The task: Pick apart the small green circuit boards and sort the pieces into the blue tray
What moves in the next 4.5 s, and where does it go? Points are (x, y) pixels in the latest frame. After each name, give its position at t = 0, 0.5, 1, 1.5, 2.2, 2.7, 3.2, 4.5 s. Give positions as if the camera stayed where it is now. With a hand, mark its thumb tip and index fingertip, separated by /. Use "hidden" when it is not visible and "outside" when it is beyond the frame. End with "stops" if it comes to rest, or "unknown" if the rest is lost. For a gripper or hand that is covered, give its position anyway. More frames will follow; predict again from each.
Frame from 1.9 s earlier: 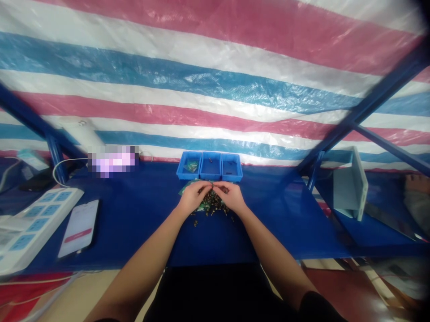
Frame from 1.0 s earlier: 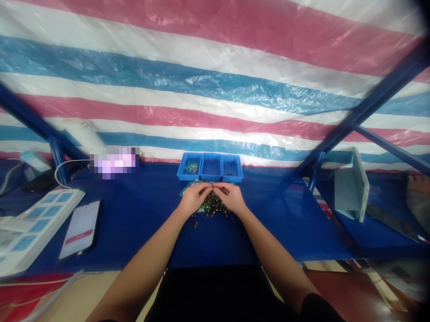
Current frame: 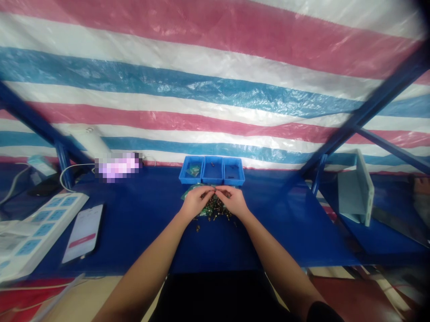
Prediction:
right hand: (218, 193)/(216, 189) (218, 193)/(216, 189) (217, 194)/(216, 189) (218, 193)/(216, 189) (218, 194)/(216, 189) (219, 189)/(217, 185) (224, 190)/(221, 187) (223, 184)/(222, 186)

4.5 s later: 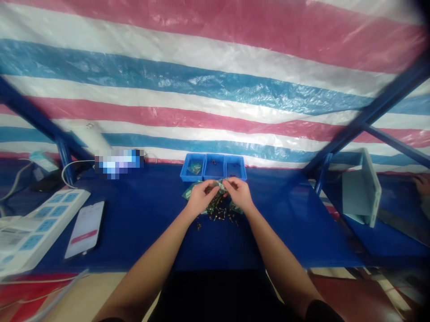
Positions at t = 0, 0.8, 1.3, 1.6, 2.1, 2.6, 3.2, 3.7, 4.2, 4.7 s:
left hand: (218, 189)/(218, 185) (214, 186)/(212, 189) (211, 186)/(213, 183) (212, 186)/(213, 184) (212, 185)/(210, 179) stops

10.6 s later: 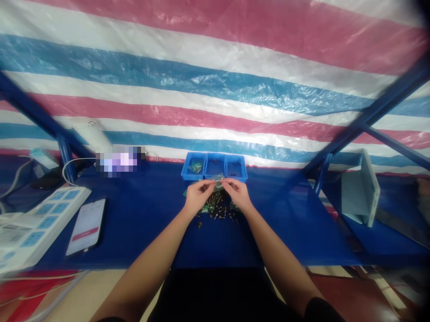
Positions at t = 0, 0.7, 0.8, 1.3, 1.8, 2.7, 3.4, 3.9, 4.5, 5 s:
small green circuit board: (218, 182) (196, 168) hidden hidden hidden hidden hidden hidden hidden hidden
left hand: (213, 186)/(214, 183) (202, 181)/(204, 179) (208, 186)/(210, 183) (213, 191)/(216, 187) (215, 191)/(218, 189) (214, 188)/(216, 186) stops

